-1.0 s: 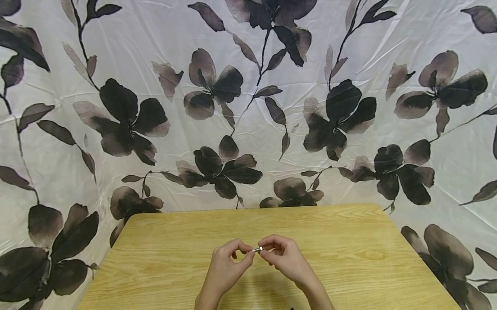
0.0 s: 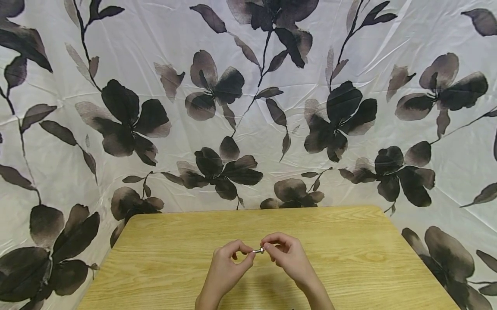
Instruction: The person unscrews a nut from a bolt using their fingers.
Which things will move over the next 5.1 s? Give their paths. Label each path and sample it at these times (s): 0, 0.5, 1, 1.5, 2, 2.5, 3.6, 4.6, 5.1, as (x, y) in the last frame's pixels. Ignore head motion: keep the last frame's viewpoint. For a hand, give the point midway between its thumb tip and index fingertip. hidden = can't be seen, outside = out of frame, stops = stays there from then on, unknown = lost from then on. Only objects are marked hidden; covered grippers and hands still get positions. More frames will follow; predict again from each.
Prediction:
silver metal bolt: (257, 251) (256, 251) (257, 251) (258, 252) (263, 273) (257, 277) (257, 277) (257, 277) (257, 260)
small silver nut: (262, 250) (261, 250) (262, 250) (262, 251) (261, 264) (261, 278) (261, 278) (261, 276) (261, 260)
left hand: (248, 252) (247, 252) (248, 253) (248, 254) (255, 268) (251, 266) (247, 270) unknown
right hand: (256, 242) (252, 248) (253, 247) (252, 248) (250, 254) (254, 249) (255, 275) (254, 277) (253, 260)

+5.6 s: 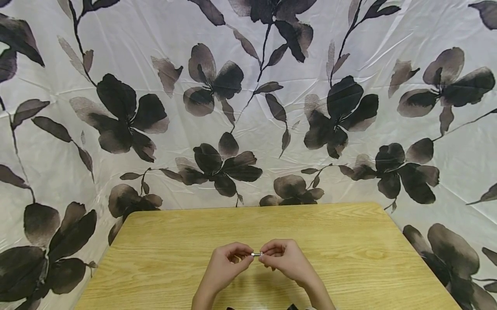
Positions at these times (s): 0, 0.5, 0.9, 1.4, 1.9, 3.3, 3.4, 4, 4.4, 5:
right hand: (252, 254) (253, 250) (253, 250) (254, 243) (252, 248) stops

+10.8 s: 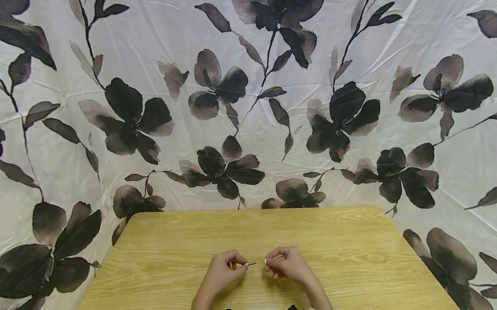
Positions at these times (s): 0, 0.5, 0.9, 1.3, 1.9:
silver metal bolt: (250, 263) (255, 271) stops
small silver nut: (266, 261) (265, 273) stops
left hand: (241, 263) (245, 271) stops
right hand: (258, 259) (257, 270) stops

